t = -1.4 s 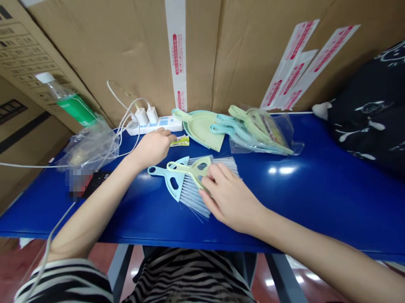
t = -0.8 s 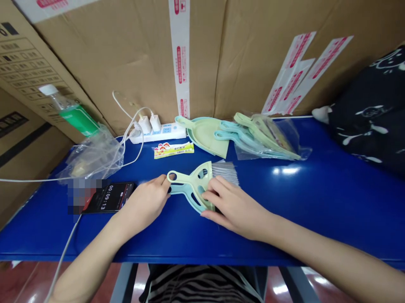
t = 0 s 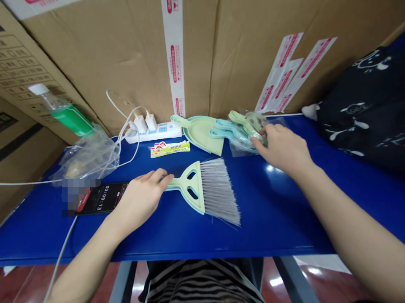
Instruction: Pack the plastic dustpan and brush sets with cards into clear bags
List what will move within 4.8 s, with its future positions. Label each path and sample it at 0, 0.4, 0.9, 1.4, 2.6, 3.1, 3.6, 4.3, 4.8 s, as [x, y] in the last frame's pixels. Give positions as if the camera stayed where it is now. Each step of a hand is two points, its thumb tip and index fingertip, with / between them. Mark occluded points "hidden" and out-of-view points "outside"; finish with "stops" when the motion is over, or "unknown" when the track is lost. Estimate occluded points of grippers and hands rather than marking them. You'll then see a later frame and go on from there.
green hand brush: [201, 188] [199, 188] [204, 216] stops
green dustpan: [251, 128] [252, 129] [228, 140] [207, 183] [208, 183] [207, 185] [209, 202] [211, 202] [209, 191]
green hand brush: [252, 125] [252, 125] [229, 138] [205, 176] [204, 177] [205, 180] [207, 194] [207, 194] [206, 182]
yellow printed card: hidden hidden [243, 137] [220, 176] [221, 178] [239, 160] [201, 130] [164, 152] [168, 151]
clear plastic bag: [259, 125] [261, 123] [241, 143] [212, 188] [216, 187] [217, 188] [219, 201] [219, 200] [218, 193]
left hand: [157, 183]/[172, 178] [158, 187]/[172, 183] [175, 190]/[171, 164] [181, 190]/[184, 174] [178, 189]/[182, 173] [179, 191]/[184, 175] [182, 199]/[187, 184] [181, 199]/[189, 187] [177, 191]/[187, 180]
right hand: [249, 137]/[256, 138] [253, 136]/[260, 141] [225, 166]/[231, 177] [218, 171]/[220, 181] [219, 166]/[226, 163] [234, 151]/[230, 152] [208, 129]/[200, 131] [169, 155]/[164, 143] [225, 165]/[234, 166]

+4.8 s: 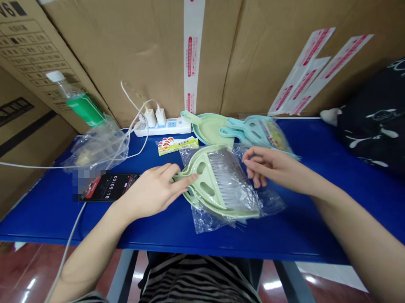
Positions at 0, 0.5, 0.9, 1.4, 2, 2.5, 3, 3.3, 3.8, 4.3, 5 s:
green dustpan: [218, 189] [221, 182] [217, 176] [218, 173] [217, 180] [214, 183] [211, 159] [215, 156] [201, 134] [212, 129] [220, 130]
green hand brush: [216, 179] [217, 173] [215, 167] [217, 165] [213, 171] [210, 174] [216, 176] [222, 184] [229, 182] [227, 198] [227, 198]
clear plastic bag: [231, 190] [232, 188] [225, 187] [142, 160] [98, 146] [95, 148] stops
yellow printed card: [276, 135] [276, 135] [276, 135] [276, 135] [276, 135] [276, 135] [276, 135] [276, 135] [276, 135] [276, 135] [286, 125]
left hand: [185, 186]/[196, 176] [180, 179]/[193, 170] [178, 185]/[194, 182] unknown
right hand: [237, 163]/[245, 166] [238, 165]/[229, 159] [235, 162]/[232, 155] [239, 158]/[232, 152] [235, 163]/[226, 155] [233, 165]/[222, 157] [217, 204]/[214, 193] [220, 198]/[224, 202] [229, 201]/[226, 199] [256, 150]/[251, 137] [258, 141]/[259, 139]

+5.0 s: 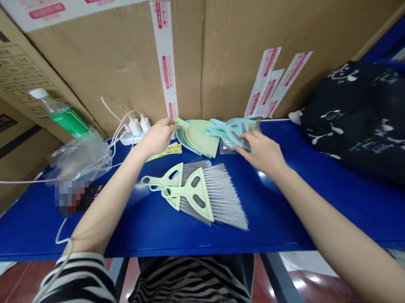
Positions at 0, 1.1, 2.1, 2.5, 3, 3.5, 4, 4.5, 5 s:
blue dustpan: [238, 134] [190, 168] [195, 181] [193, 185] [135, 139] [142, 145] [191, 182] [190, 185] [187, 190]
blue hand brush: [239, 131] [189, 165] [192, 176] [190, 179] [130, 137] [139, 145] [187, 176] [185, 178] [185, 179]
yellow printed card: [252, 129] [197, 162] [206, 174] [237, 153] [192, 157] [173, 156] [155, 155] stops
clear plastic bag: [244, 136] [196, 169] [202, 183] [207, 188] [145, 138] [146, 150] [200, 182] [192, 190] [161, 216]
left hand: [168, 132]/[181, 131] [164, 187]/[171, 174] [164, 186]/[166, 166] [157, 187]/[161, 166] [99, 165]/[98, 143] [106, 167]/[115, 149] [148, 183]/[161, 170] [149, 185]/[163, 172] [133, 210]/[153, 199]
right hand: [232, 144]/[234, 142] [199, 186]/[199, 197] [204, 170]/[209, 158] [231, 148]/[232, 141] [183, 149]/[187, 152] [173, 133]/[168, 134] [203, 158]/[209, 166] [201, 174]/[206, 169] [196, 173]/[196, 167]

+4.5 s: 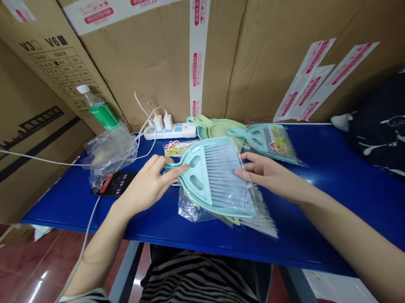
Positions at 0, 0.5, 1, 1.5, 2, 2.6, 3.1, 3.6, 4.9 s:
blue dustpan: [216, 182] [211, 187] [210, 190] [212, 183] [204, 165] [195, 162] [173, 140] [210, 135] [231, 132]
blue hand brush: [209, 175] [203, 176] [199, 183] [202, 176] [204, 179] [221, 186] [222, 186] [257, 202] [257, 202]
clear plastic bag: [218, 187] [190, 208] [108, 135] [113, 146] stops
blue dustpan: [266, 142] [266, 142] [266, 142] [266, 142] [266, 142] [266, 142] [266, 142] [263, 137] [243, 144]
blue hand brush: [265, 140] [265, 140] [265, 140] [265, 140] [265, 140] [265, 140] [265, 140] [263, 135] [249, 141]
yellow printed card: [280, 141] [280, 141] [280, 141] [280, 141] [280, 141] [280, 141] [280, 141] [278, 133] [260, 143]
clear plastic bag: [275, 145] [275, 145] [275, 145] [275, 145] [275, 145] [275, 145] [275, 145] [268, 140] [254, 147]
left hand: [175, 177]/[188, 166] [163, 197]/[181, 190] [90, 157]/[108, 146] [180, 181]/[178, 166] [191, 189]/[184, 177] [180, 178]/[174, 169] [157, 153]/[153, 143] [186, 131]/[187, 124] [209, 138]/[219, 127]
right hand: [232, 172]/[233, 168] [227, 170]/[222, 165] [219, 183]/[221, 170] [227, 166]/[221, 164] [207, 205]/[206, 198] [220, 197]/[220, 198] [214, 199]/[222, 200] [257, 153]/[255, 154] [257, 162]/[247, 165]

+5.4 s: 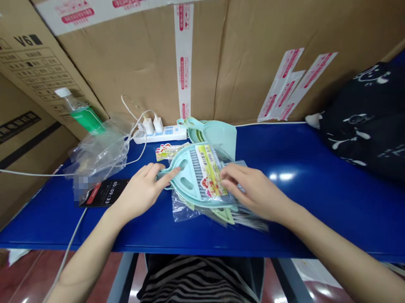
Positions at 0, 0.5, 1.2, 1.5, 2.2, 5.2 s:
blue dustpan: [201, 179] [201, 182] [201, 181] [203, 183] [206, 188] [195, 196]
blue hand brush: [196, 174] [195, 178] [196, 176] [198, 178] [200, 183] [189, 190]
yellow printed card: [211, 171] [211, 175] [212, 174] [213, 175] [225, 175] [172, 153]
clear plastic bag: [204, 185] [203, 188] [205, 188] [206, 188] [212, 194] [200, 208]
left hand: [160, 180]/[180, 169] [160, 183]/[180, 171] [160, 184]/[180, 172] [162, 184]/[181, 173] [167, 187]/[182, 177] [149, 201]/[165, 183]
right hand: [219, 180]/[221, 187] [220, 175]/[224, 172] [219, 174]/[223, 169] [221, 172]/[223, 170] [222, 179]/[208, 158] [277, 185]/[271, 190]

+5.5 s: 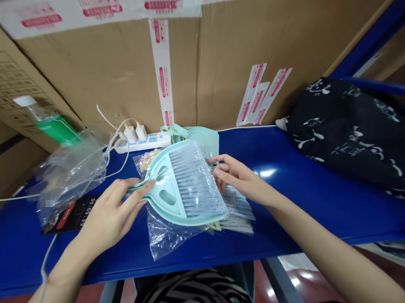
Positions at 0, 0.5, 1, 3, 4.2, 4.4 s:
blue dustpan: [184, 188] [192, 188] [194, 191] [209, 185] [217, 147] [209, 142]
blue hand brush: [177, 183] [188, 185] [190, 188] [204, 180] [247, 189] [248, 195]
clear plastic bag: [185, 200] [196, 198] [200, 204] [64, 176] stops
left hand: [142, 200]/[155, 183] [158, 203]/[165, 187] [159, 205]/[169, 191] [50, 185]/[72, 168] [195, 156]/[196, 143] [188, 133]/[191, 126]
right hand: [207, 172]/[207, 165] [204, 182]/[211, 178] [202, 188]/[209, 175] [213, 182]/[213, 160] [238, 192]/[242, 202] [240, 201]/[240, 204]

